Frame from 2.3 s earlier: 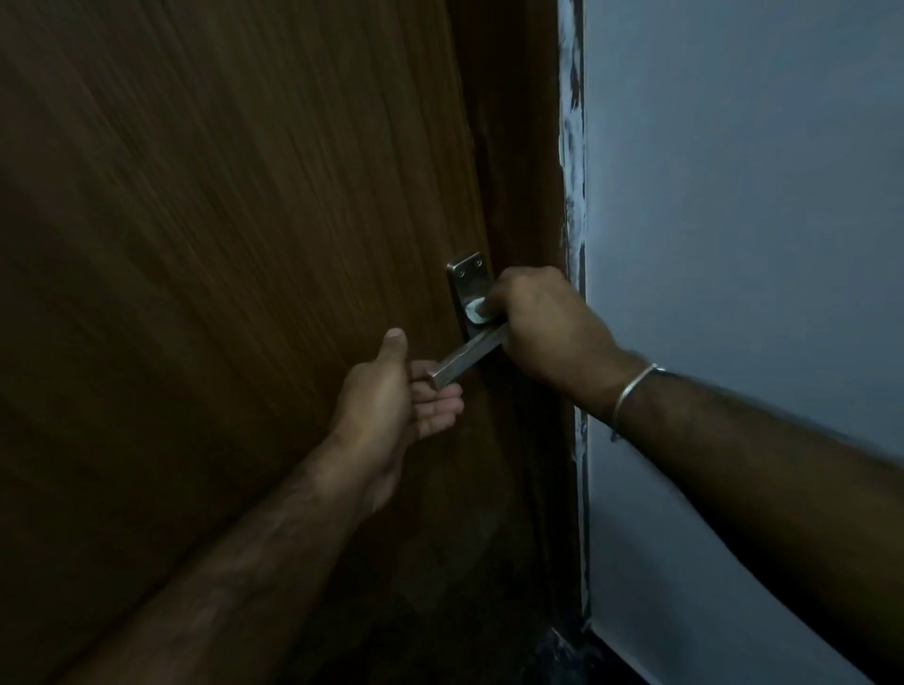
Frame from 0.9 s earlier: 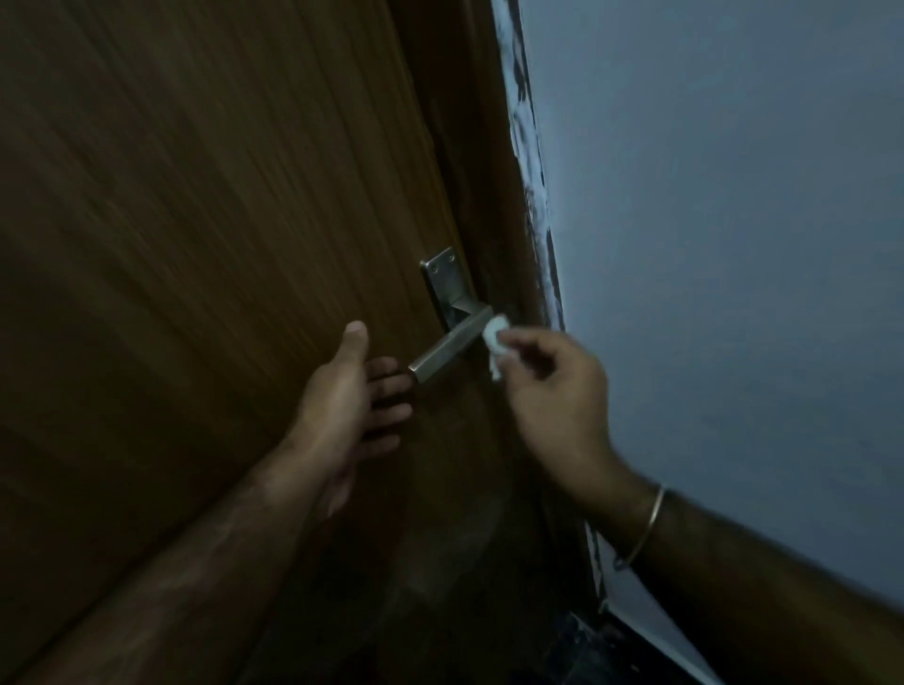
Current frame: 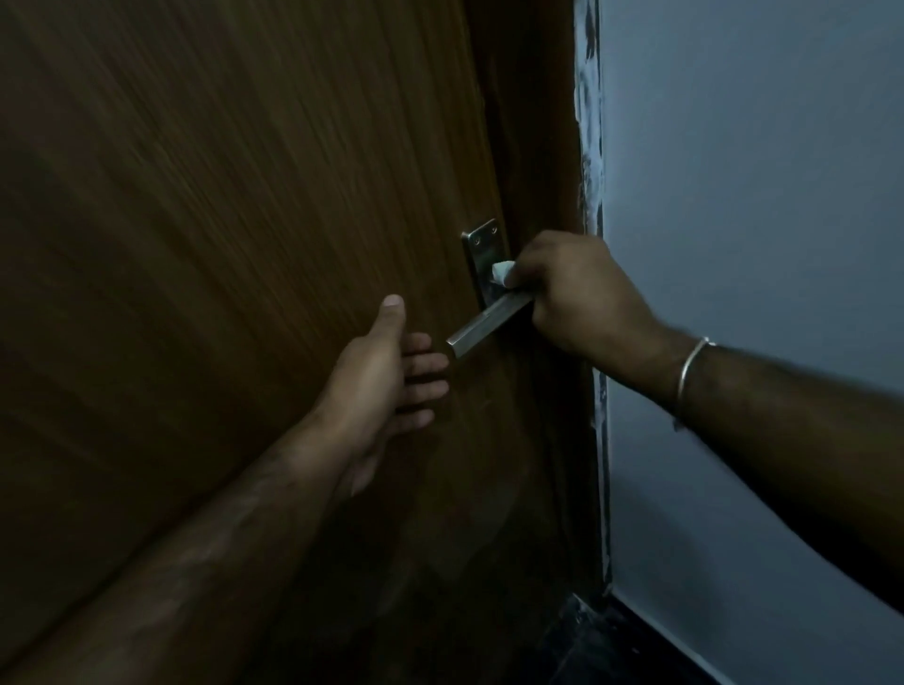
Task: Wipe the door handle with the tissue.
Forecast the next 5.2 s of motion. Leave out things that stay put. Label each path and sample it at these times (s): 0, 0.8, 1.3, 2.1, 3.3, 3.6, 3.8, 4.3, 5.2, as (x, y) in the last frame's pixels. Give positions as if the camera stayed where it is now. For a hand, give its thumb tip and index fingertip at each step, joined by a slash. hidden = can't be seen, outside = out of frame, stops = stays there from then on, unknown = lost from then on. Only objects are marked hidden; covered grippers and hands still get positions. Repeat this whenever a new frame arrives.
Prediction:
pale green tissue: (503, 274) (433, 393) (518, 344) (508, 385) (474, 333) (463, 317) (487, 376) (516, 345) (454, 430)
left hand: (389, 296)/(434, 333) (380, 323)/(434, 363) (404, 314)/(436, 349) (388, 405)/(427, 445) unknown
right hand: (523, 293)/(507, 276) (450, 396)/(434, 377) (521, 350)/(523, 330) (508, 395)/(508, 378) unknown

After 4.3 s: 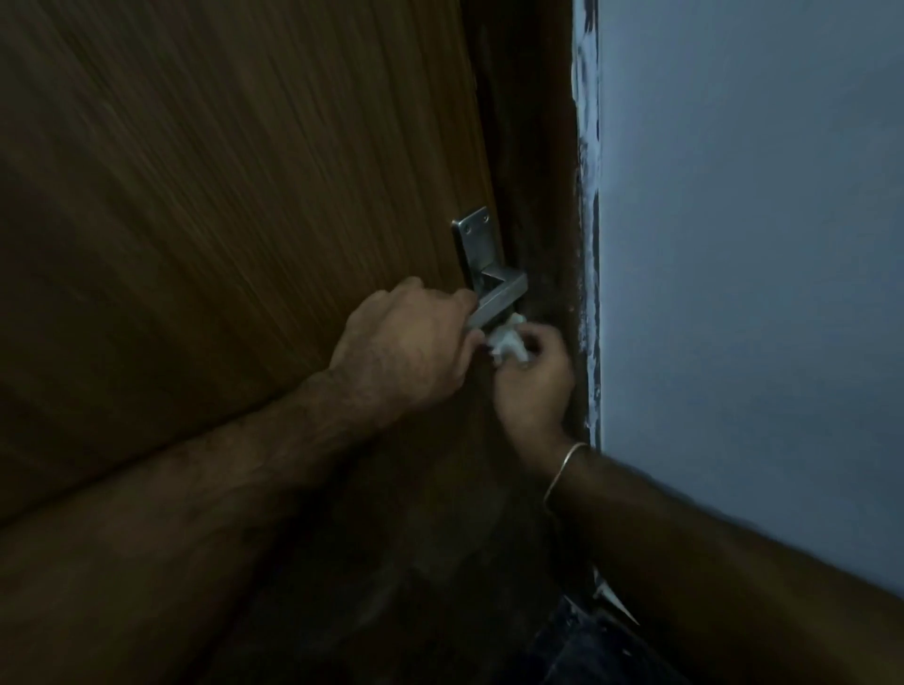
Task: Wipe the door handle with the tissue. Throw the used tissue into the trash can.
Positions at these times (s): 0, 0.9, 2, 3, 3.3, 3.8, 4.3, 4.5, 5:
pale green tissue: (508, 340) (443, 429) outside outside outside outside (505, 166) (612, 535) hidden
left hand: (485, 322)/(475, 297) (298, 357)/(279, 213) outside/(481, 15) outside outside outside (458, 138)/(481, 63) (610, 480)/(651, 219) outside
right hand: (504, 339)/(511, 313) (454, 431)/(410, 409) unknown

